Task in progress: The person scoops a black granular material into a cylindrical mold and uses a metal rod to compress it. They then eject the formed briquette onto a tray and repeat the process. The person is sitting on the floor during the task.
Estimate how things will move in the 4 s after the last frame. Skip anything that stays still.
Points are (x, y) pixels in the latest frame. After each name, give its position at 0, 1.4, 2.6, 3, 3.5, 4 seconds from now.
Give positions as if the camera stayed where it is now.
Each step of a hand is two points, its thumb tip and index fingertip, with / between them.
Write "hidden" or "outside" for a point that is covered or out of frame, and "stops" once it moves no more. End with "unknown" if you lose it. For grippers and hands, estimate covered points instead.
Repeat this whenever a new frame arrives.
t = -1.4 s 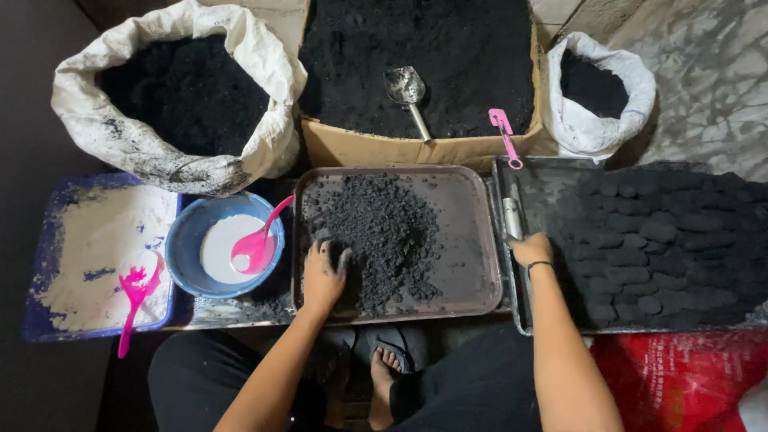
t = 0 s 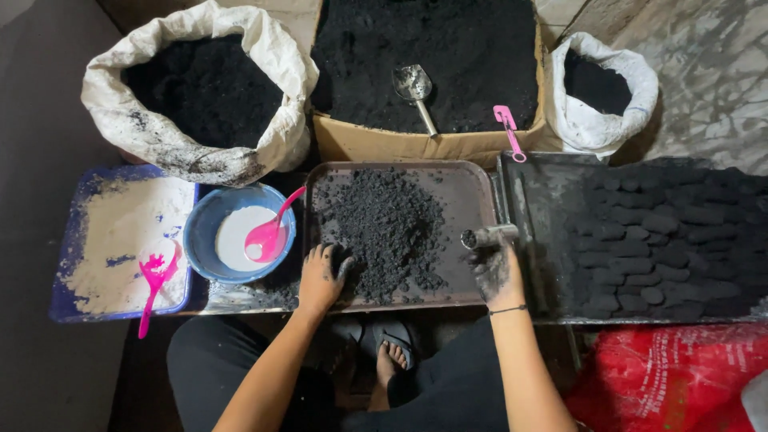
short metal tube mold: (490, 236) (429, 231) (424, 230) (426, 233) stops
left hand: (351, 259)/(335, 247) (362, 266)/(337, 243) (422, 251)/(394, 229) (441, 239)/(423, 218) stops
right hand: (497, 233)/(488, 233) (419, 239)/(432, 239) (395, 197)/(392, 187) (435, 224)/(427, 198) (440, 233)/(433, 196) (436, 229)/(434, 213)

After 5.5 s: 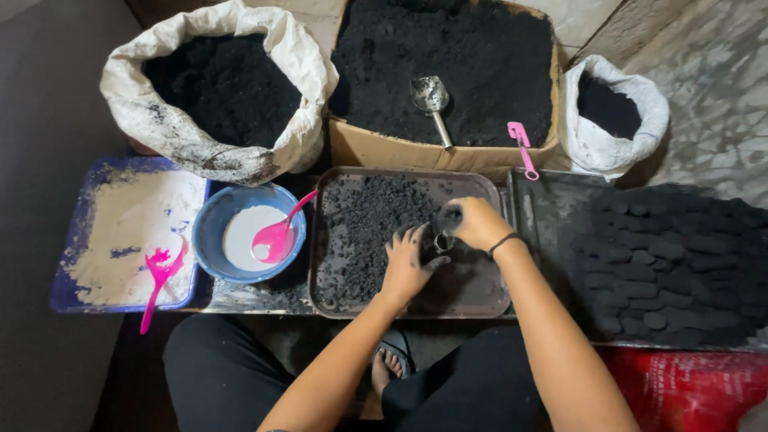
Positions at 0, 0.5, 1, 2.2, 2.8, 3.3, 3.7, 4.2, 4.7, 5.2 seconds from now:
long grey metal rod: (533, 238) (533, 238) (533, 238) (538, 254) (545, 284) (540, 229) (550, 209) (529, 208) (506, 208) (482, 212)
left hand: (444, 261)/(425, 223) (450, 251)/(439, 228) (443, 253)/(438, 232) (398, 243)/(382, 229) (451, 261)/(438, 225) (450, 255)/(444, 234) stops
right hand: (445, 229)/(444, 209) (449, 239)/(449, 210) (455, 246)/(451, 232) (539, 277)/(545, 272) (543, 282)/(535, 272) (519, 230)/(524, 229) (527, 199)/(531, 205) (500, 193)/(512, 204) (480, 198)/(482, 208) (460, 204)/(458, 228)

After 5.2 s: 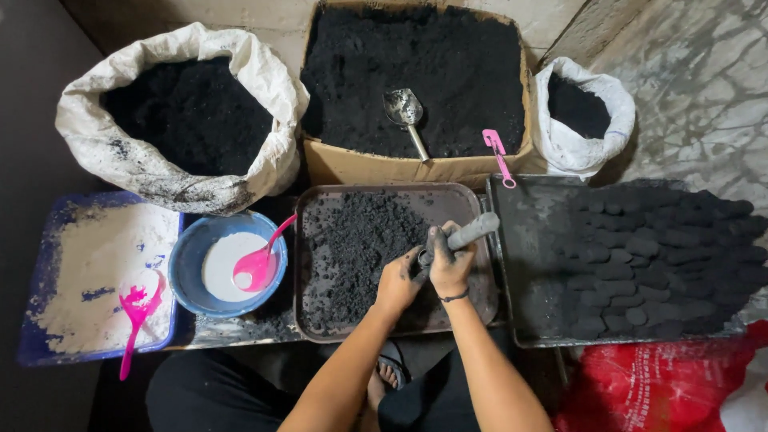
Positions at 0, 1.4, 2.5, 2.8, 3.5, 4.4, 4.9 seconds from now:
long grey metal rod: (457, 240) (460, 238) (467, 254) (454, 253) (463, 239) (471, 238) (464, 240)
left hand: (428, 273)/(423, 249) (436, 262)/(431, 250) (437, 260)/(433, 255) (432, 252)/(432, 254) (438, 254)/(434, 250) stops
right hand: (438, 224)/(438, 248) (433, 230)/(437, 241) (442, 234)/(444, 257) (425, 236)/(432, 256) (434, 231)/(442, 243) stops

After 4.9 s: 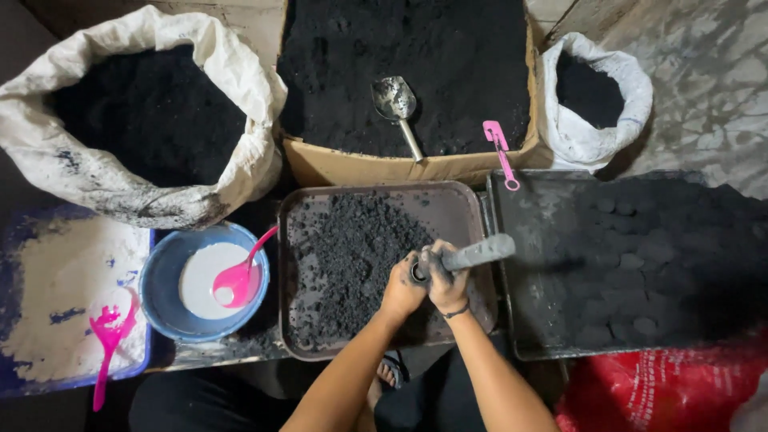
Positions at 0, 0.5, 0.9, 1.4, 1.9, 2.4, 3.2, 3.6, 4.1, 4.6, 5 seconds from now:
long grey metal rod: (461, 258) (474, 252) (508, 265) (463, 261) (461, 273) (460, 266) (461, 274) (462, 267) (500, 281) (468, 296) (465, 283)
right hand: (426, 247)/(432, 268) (439, 246)/(433, 244) (454, 248)/(466, 271) (425, 253)/(431, 269) (421, 258)/(423, 275) (427, 254)/(438, 270) (436, 252)/(439, 274) (427, 251)/(429, 266) (469, 261)/(473, 282) (449, 274)/(454, 290) (433, 266)/(447, 276)

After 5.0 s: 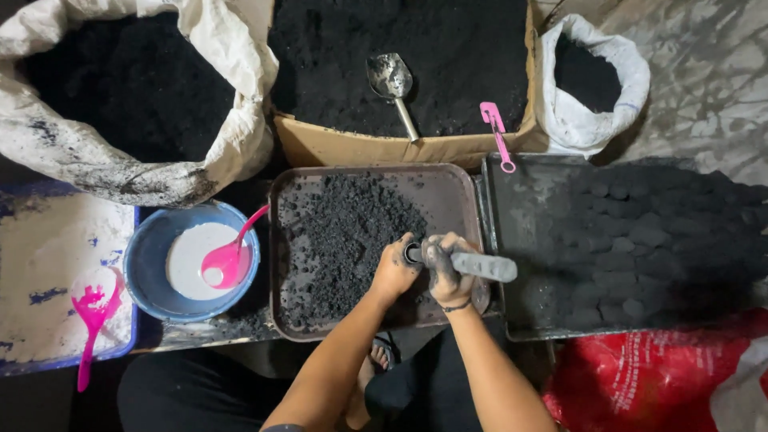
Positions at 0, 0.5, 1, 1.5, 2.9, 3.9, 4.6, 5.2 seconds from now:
long grey metal rod: (458, 262) (461, 253) (435, 267) (433, 248) (459, 239) (459, 248) (462, 241) (447, 262)
right hand: (427, 245)/(441, 255) (433, 237)/(442, 246) (396, 254)/(410, 278) (402, 231)/(413, 257) (425, 229)/(433, 244) (425, 235)/(432, 251) (438, 225)/(442, 243) (424, 238)/(433, 252)

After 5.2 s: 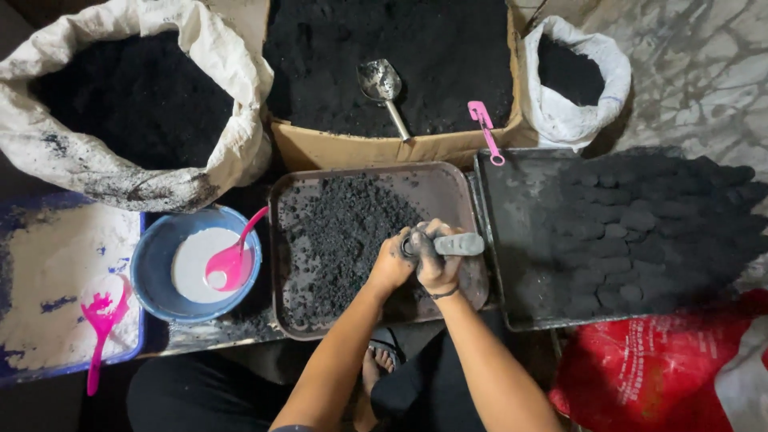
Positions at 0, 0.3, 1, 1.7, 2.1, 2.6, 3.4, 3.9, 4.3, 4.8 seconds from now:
long grey metal rod: (443, 245) (434, 241) (462, 245) (428, 245) (449, 219) (455, 211) (441, 216) (459, 189) (454, 225) (436, 229)
right hand: (420, 224)/(429, 237) (404, 225)/(409, 240) (428, 228)/(442, 251) (407, 231)/(421, 243) (417, 209)/(429, 230) (420, 203)/(429, 216) (408, 214)/(416, 231) (421, 186)/(426, 199) (418, 219)/(427, 234) (401, 222)/(410, 230)

